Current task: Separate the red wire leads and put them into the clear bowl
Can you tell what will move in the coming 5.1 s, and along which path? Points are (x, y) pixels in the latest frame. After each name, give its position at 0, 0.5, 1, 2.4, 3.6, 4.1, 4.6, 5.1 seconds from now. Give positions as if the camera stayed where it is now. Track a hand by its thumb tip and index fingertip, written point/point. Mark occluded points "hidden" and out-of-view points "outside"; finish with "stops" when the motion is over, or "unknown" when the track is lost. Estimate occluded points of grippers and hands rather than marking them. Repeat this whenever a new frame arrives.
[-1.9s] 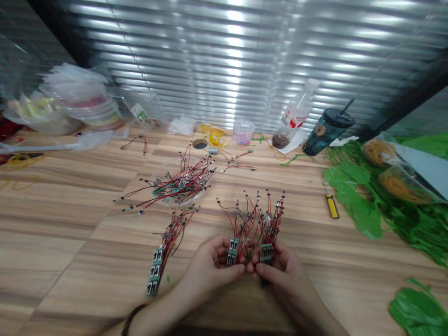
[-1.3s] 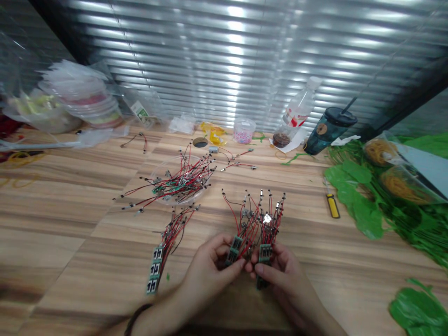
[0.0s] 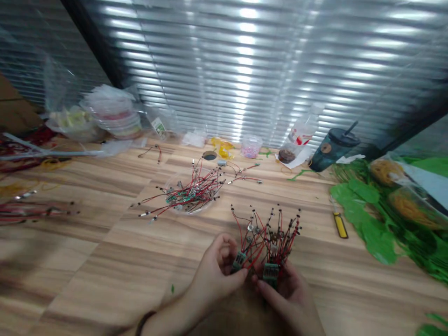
narrow green circuit board strip with red wires: (240, 260) (236, 254) (238, 256) (239, 258) (238, 258) (243, 265) (243, 268) (245, 274)
wide green circuit board strip with red wires: (271, 273) (272, 273) (272, 273) (284, 264) (284, 272) (283, 275) (282, 276) (279, 279)
left hand: (250, 274)/(235, 252) (250, 264)/(234, 247) (250, 274)/(235, 248) (250, 266)/(236, 250) (250, 268)/(234, 249) (253, 274)/(237, 254) (258, 274)/(238, 255) (260, 277)/(240, 263)
right hand: (258, 283)/(262, 261) (260, 281)/(264, 263) (260, 282)/(265, 265) (276, 267)/(275, 263) (273, 273)/(276, 262) (268, 274)/(270, 261) (268, 272)/(270, 259) (264, 277)/(267, 266)

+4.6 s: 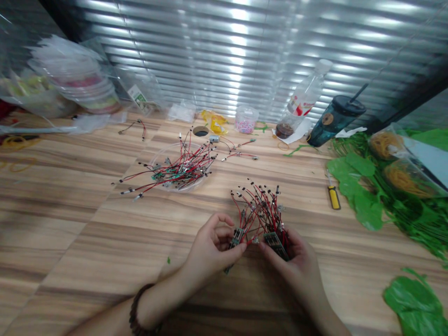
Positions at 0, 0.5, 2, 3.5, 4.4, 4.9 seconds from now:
narrow green circuit board strip with red wires: (237, 240) (238, 245) (231, 236) (225, 225) (227, 228) (230, 235)
wide green circuit board strip with red wires: (274, 245) (271, 248) (274, 242) (272, 273) (293, 272) (283, 277)
left hand: (251, 244)/(231, 228) (253, 247)/(233, 236) (246, 238)/(228, 227) (237, 224)/(219, 217) (238, 230)/(225, 221) (241, 237)/(231, 226)
right hand: (260, 243)/(262, 230) (256, 246)/(260, 237) (262, 243)/(263, 239) (268, 260)/(256, 240) (283, 270)/(299, 231) (272, 272)/(296, 236)

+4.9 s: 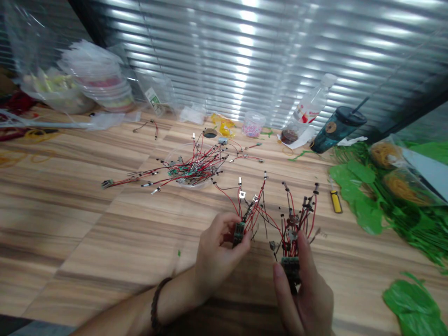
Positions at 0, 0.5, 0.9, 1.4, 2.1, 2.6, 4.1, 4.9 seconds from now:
narrow green circuit board strip with red wires: (239, 231) (240, 227) (237, 230) (239, 233) (258, 230) (241, 228) (224, 214) (223, 207)
wide green circuit board strip with red wires: (291, 268) (283, 250) (281, 247) (265, 239) (297, 215) hidden (290, 216) (302, 212)
left hand: (250, 232)/(240, 223) (251, 228)/(242, 209) (244, 231)/(241, 219) (249, 238)/(248, 231) (248, 254)/(260, 242) (241, 236)/(244, 220) (228, 217)/(223, 206) (226, 216)/(227, 207)
right hand: (280, 265)/(304, 231) (274, 257)/(274, 228) (271, 251)/(270, 225) (255, 241)/(257, 216) (288, 214)/(291, 189) unknown

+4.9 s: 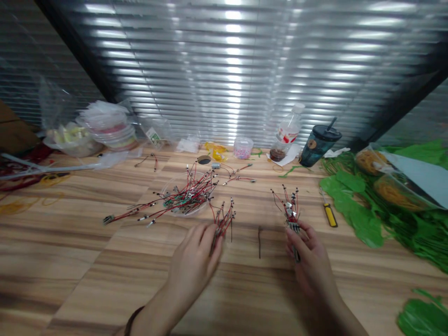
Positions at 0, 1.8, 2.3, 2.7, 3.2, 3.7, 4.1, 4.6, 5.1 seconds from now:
narrow green circuit board strip with red wires: (218, 233) (211, 241) stops
wide green circuit board strip with red wires: (294, 231) hidden hidden hidden (268, 244) (266, 242) (264, 241) (265, 244) (262, 251)
short loose black wire: (260, 243) hidden (142, 169) (147, 168) stops
left hand: (220, 243)/(221, 233) (139, 157)/(133, 159) (151, 166)/(144, 169) (126, 156)/(126, 161) (264, 255)/(261, 250) (272, 265)/(265, 249) (265, 261)/(268, 270) (267, 266)/(263, 274) (263, 260)/(265, 267)

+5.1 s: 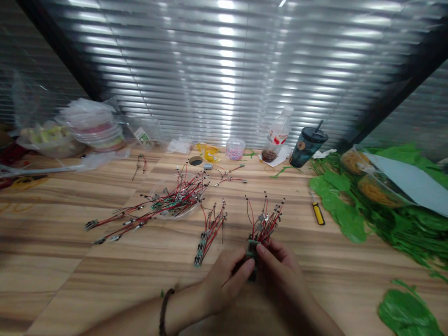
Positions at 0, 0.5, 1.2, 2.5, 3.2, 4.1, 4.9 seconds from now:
wide green circuit board strip with red wires: (253, 251) (251, 253) (248, 248) (244, 250) (242, 253) (241, 246) (240, 242)
yellow and black screwdriver: (318, 213) (318, 213) (318, 213) (328, 294) (307, 275) (296, 265) (308, 255)
left hand: (253, 261)/(256, 268) (246, 261)/(254, 268) (245, 254)/(252, 260) (255, 264)/(251, 253) (251, 261)/(252, 254) (248, 255)/(250, 253) (246, 250)/(250, 254)
right hand: (258, 248)/(252, 242) (256, 251)/(249, 248) (294, 223)/(295, 217) (300, 277)/(307, 266) (300, 271)/(289, 263) (283, 260)/(272, 250) (301, 252)/(292, 244)

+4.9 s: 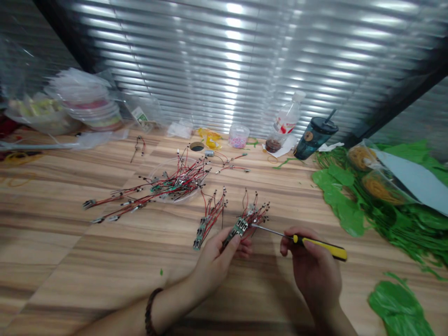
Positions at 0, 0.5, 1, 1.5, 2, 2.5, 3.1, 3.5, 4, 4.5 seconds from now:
wide green circuit board strip with red wires: (239, 229) (241, 228) (245, 234) (247, 241) (248, 242) (245, 245) (236, 239) (231, 236) (233, 238) (231, 232)
yellow and black screwdriver: (316, 245) (309, 243) (283, 237) stops
small green circuit board piece with red wires: hidden hidden hidden hidden hidden (253, 236) (299, 223) (315, 220) (298, 222) (272, 232)
left hand: (245, 237)/(248, 240) (236, 229)/(242, 240) (245, 246)/(248, 252) (246, 256)/(249, 249) (245, 264)/(248, 254) (245, 254)/(249, 245) (239, 243)/(242, 247) (236, 239)/(238, 244) (236, 240)/(238, 236) (232, 239)/(228, 235)
right hand: (302, 241)/(293, 234) (295, 228)/(291, 230) (277, 224)/(283, 220) (250, 246)/(243, 230) (252, 252)/(244, 232) (258, 244)/(248, 229) (306, 219)/(293, 217) (321, 215)/(305, 210) (305, 221)/(293, 207) (275, 236)/(276, 225)

